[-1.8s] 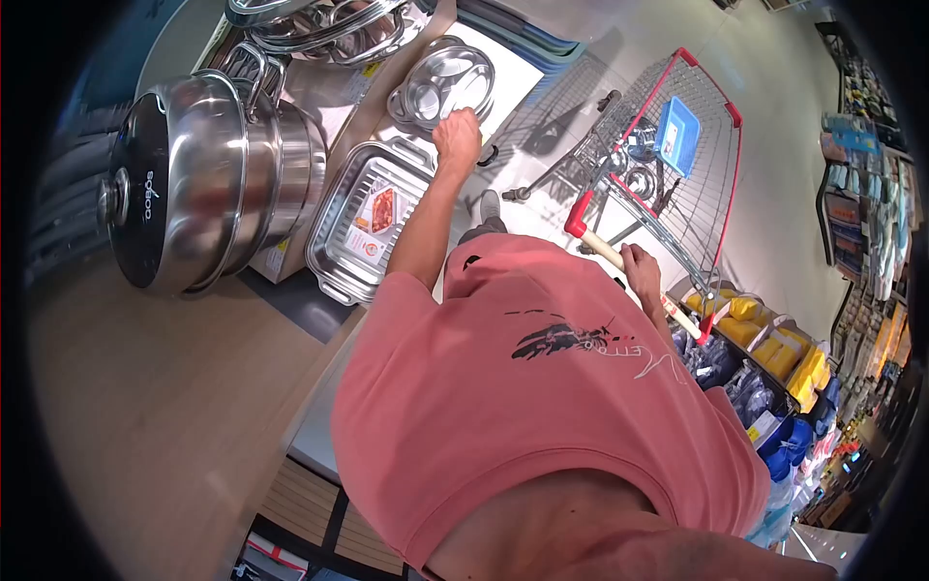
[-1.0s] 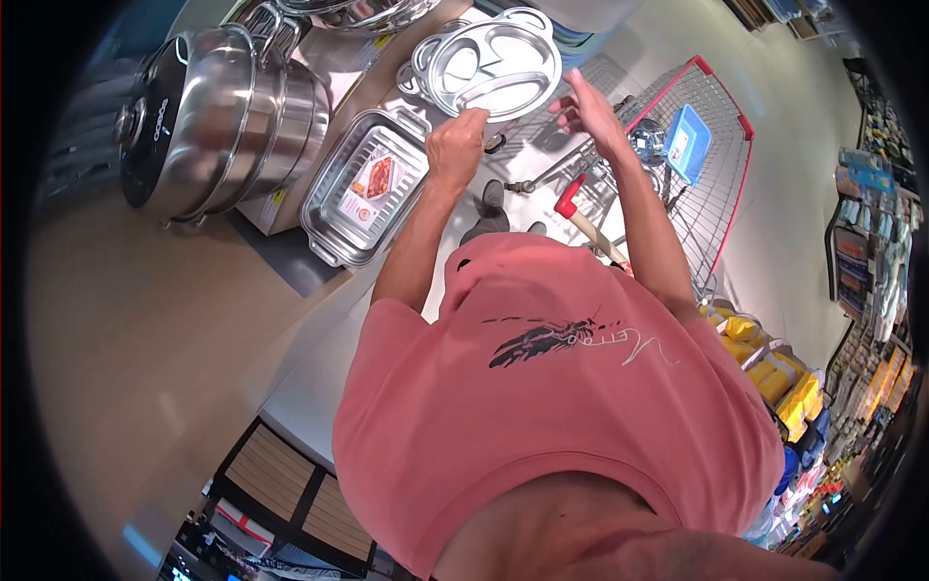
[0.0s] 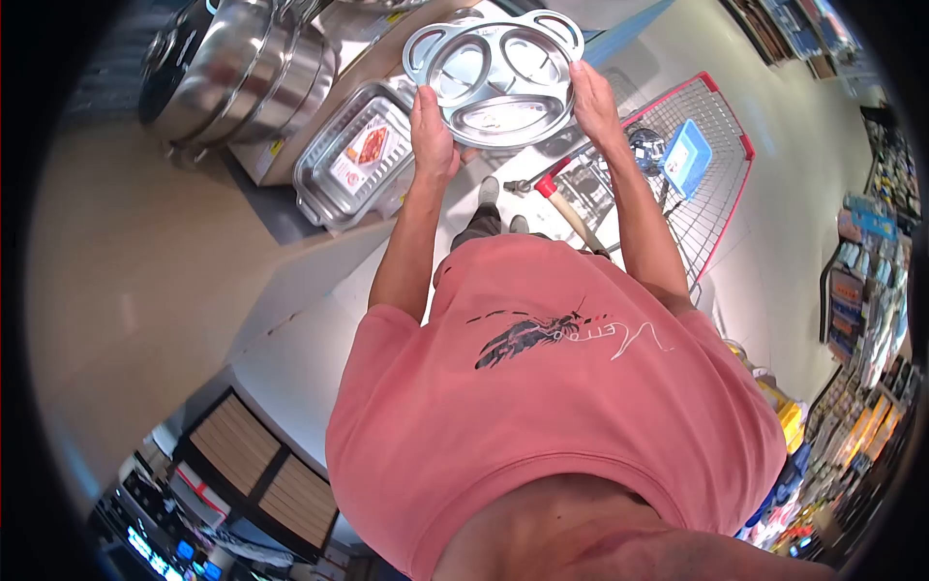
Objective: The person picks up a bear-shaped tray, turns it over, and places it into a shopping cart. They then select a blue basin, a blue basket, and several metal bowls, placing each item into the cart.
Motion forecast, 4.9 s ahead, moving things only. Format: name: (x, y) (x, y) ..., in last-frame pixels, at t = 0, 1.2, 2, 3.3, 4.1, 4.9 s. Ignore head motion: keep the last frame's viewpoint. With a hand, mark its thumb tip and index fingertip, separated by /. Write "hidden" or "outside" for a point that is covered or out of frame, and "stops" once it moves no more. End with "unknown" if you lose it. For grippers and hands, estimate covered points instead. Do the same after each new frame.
bear-shaped steel tray: (498, 81) (443, 107) (459, 133) (471, 116) (481, 117) (485, 119)
left hand: (419, 83)/(448, 69) (367, 130)/(386, 107) (388, 126)/(426, 118) (437, 156)/(425, 120) (431, 147)/(432, 118) (442, 155)/(433, 120)
right hand: (574, 59)/(562, 73) (515, 73)/(514, 95) (505, 162)/(502, 137) (538, 121)/(532, 118) (559, 120)/(544, 120) (564, 121)/(549, 127)

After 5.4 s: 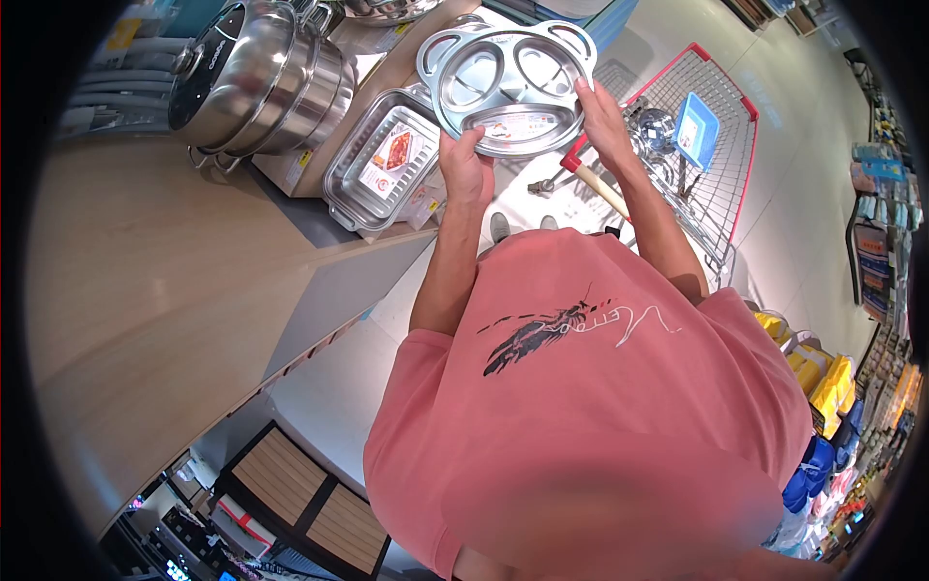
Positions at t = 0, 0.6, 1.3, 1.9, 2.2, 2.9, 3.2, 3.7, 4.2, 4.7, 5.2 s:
left hand: (481, 129)/(463, 99) (442, 114)/(468, 92) (434, 114)/(461, 91) (446, 116)/(459, 100) (452, 119)/(455, 101) (452, 117)/(453, 99) (456, 114)/(457, 96) (461, 116)/(459, 99) unknown
right hand: (580, 79)/(566, 90) (582, 78)/(566, 88) (574, 75)/(559, 87) (574, 76)/(560, 86) (573, 77)/(559, 89) (574, 78)/(557, 76) (576, 74)/(559, 76) (584, 81)/(569, 84) (578, 78)/(562, 81) (572, 79)/(556, 75) (574, 80)/(558, 73)

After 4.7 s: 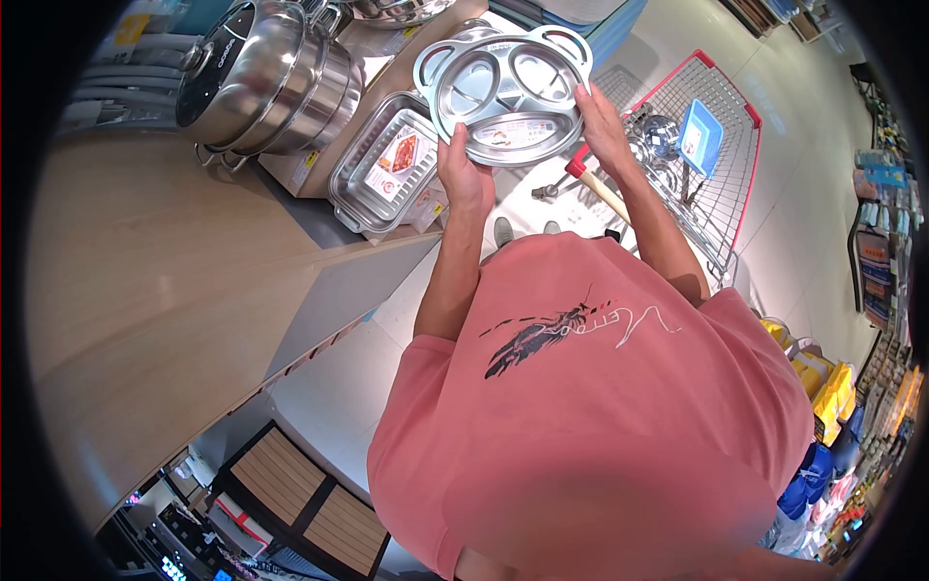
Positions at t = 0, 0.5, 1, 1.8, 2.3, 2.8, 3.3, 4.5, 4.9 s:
bear-shaped steel tray: (507, 97) (507, 97) (506, 99) (442, 116) (589, 96) (624, 121) (731, 137) (702, 140) (710, 130)
left hand: (458, 124)/(457, 104) (459, 124)/(459, 103) (447, 125)/(456, 112) (475, 123)/(495, 107) (522, 91)/(521, 76) (567, 111)/(563, 94) (671, 131)/(658, 116) (649, 210)/(646, 208) (649, 211)/(644, 211)
right hand: (578, 85)/(562, 81) (580, 86)/(564, 79) (551, 112)/(550, 73) (492, 144)/(492, 81) (652, 122)/(639, 115) (650, 177)/(655, 171) (716, 158)/(715, 158) (687, 136)/(687, 142) (694, 134)/(692, 136)

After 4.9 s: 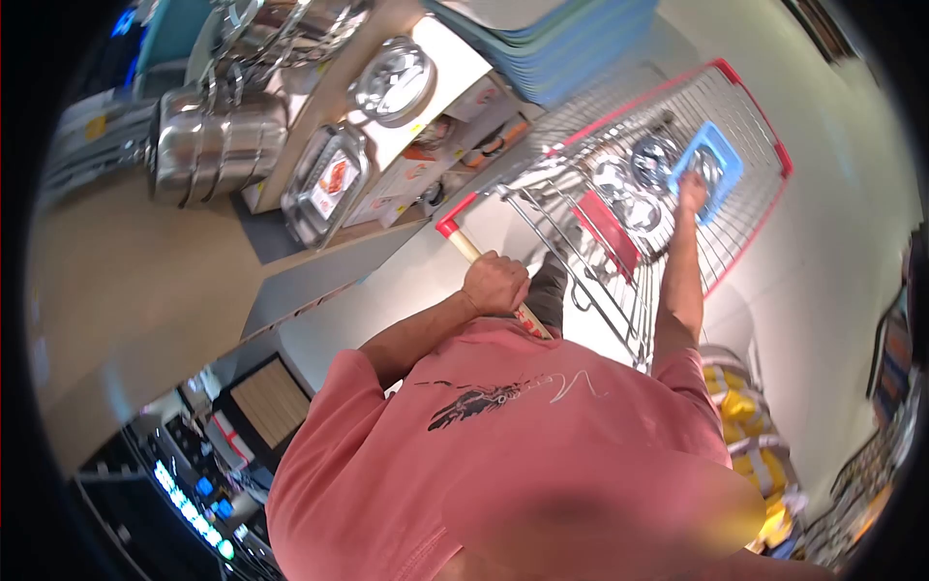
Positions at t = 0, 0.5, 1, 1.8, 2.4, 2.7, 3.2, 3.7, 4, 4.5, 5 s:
bear-shaped steel tray: (705, 168) (702, 205) (700, 201) (782, 169) (795, 110) (793, 76) (784, 36) (797, 17) hidden hidden hidden
red-trimmed wire shopping cart: (650, 196) (667, 200) (686, 183) (728, 151) (743, 114) (754, 98) (755, 77) (757, 51) (763, 36) (758, 10) outside
left hand: (524, 284)/(517, 283) (565, 287)/(552, 270) (556, 244)/(557, 229) (632, 226)/(627, 219) (680, 181)/(672, 172) (705, 158)/(698, 153) (735, 141)/(731, 129) (760, 104)/(751, 99) (794, 84)/(793, 74) (786, 57)/(779, 57) (793, 39)/(789, 39)
right hand: (686, 168)/(688, 169) (626, 278)/(631, 272) (652, 306)/(646, 313) (730, 272)/(721, 283) (775, 219)/(768, 229) (785, 200)/(784, 207) (805, 167)/(803, 177) (810, 118)/(808, 125) (824, 98)/(821, 102) (827, 59)/(827, 66) (823, 31)/(828, 44)

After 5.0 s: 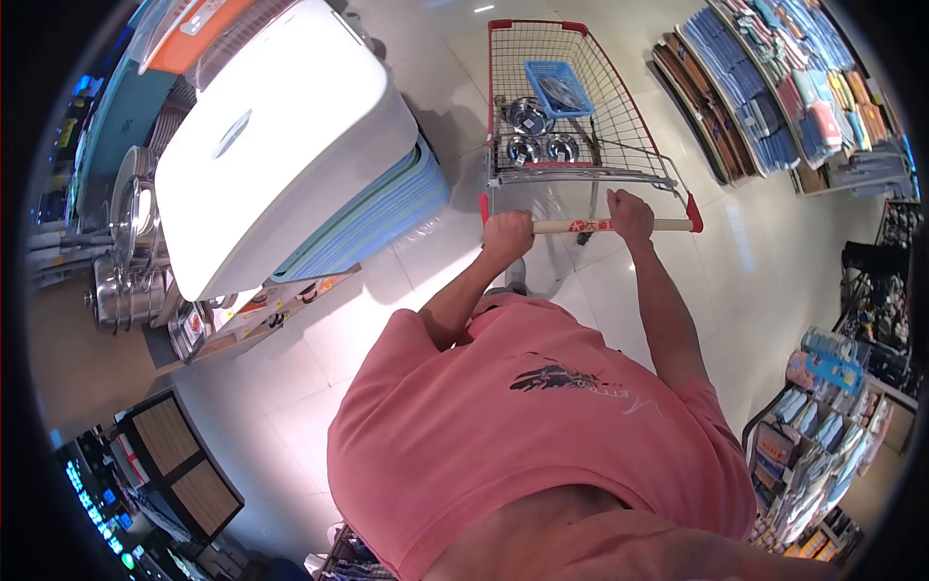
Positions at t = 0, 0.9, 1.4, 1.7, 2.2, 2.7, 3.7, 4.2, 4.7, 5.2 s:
bear-shaped steel tray: (559, 92) (546, 19) outside outside outside outside outside outside outside outside
red-trimmed wire shopping cart: (562, 119) (553, 30) outside outside outside outside outside outside outside outside
left hand: (527, 227)/(520, 228) (536, 134)/(531, 130) (520, 81)/(515, 79) (508, 60)/(503, 56) (480, 34)/(477, 33) (453, 17)/(450, 17) outside outside outside outside
right hand: (609, 190)/(617, 201) (584, 77)/(594, 89) (556, 35)/(568, 45) (543, 18)/(555, 28) (515, 2)/(527, 10) outside outside outside outside outside

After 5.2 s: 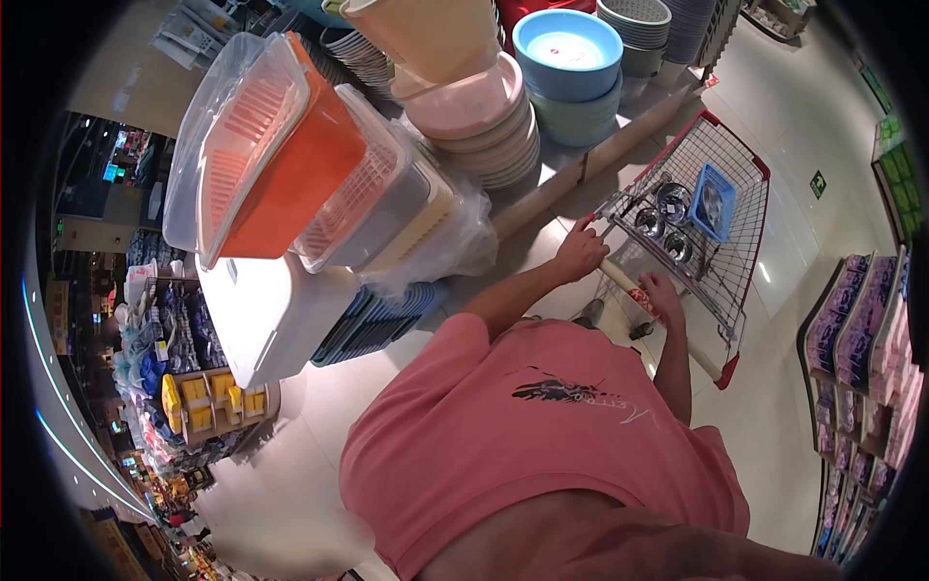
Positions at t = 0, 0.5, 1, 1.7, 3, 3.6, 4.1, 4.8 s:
bear-shaped steel tray: (711, 203) (721, 188) stops
red-trimmed wire shopping cart: (688, 225) (702, 207) (700, 202) (700, 203) (701, 201) (700, 201) (710, 208) (710, 208)
round blue plastic basin: (568, 48) (568, 48) (568, 48) (568, 48) (563, 46) (564, 39) (608, 54) (614, 116)
left hand: (598, 252)/(595, 257) (627, 223)/(625, 226) (625, 209)/(623, 212) (624, 229)/(627, 211) (551, 70)/(564, 83) (545, 54)/(551, 65) (552, 56)/(556, 59) (557, 130)/(561, 131)
right hand: (641, 273)/(642, 282) (671, 245)/(672, 259) (667, 236)/(669, 253) (672, 225)/(675, 236) (680, 227)/(681, 243) (679, 231)/(680, 246) (687, 205)/(679, 220) (673, 159)/(668, 160)

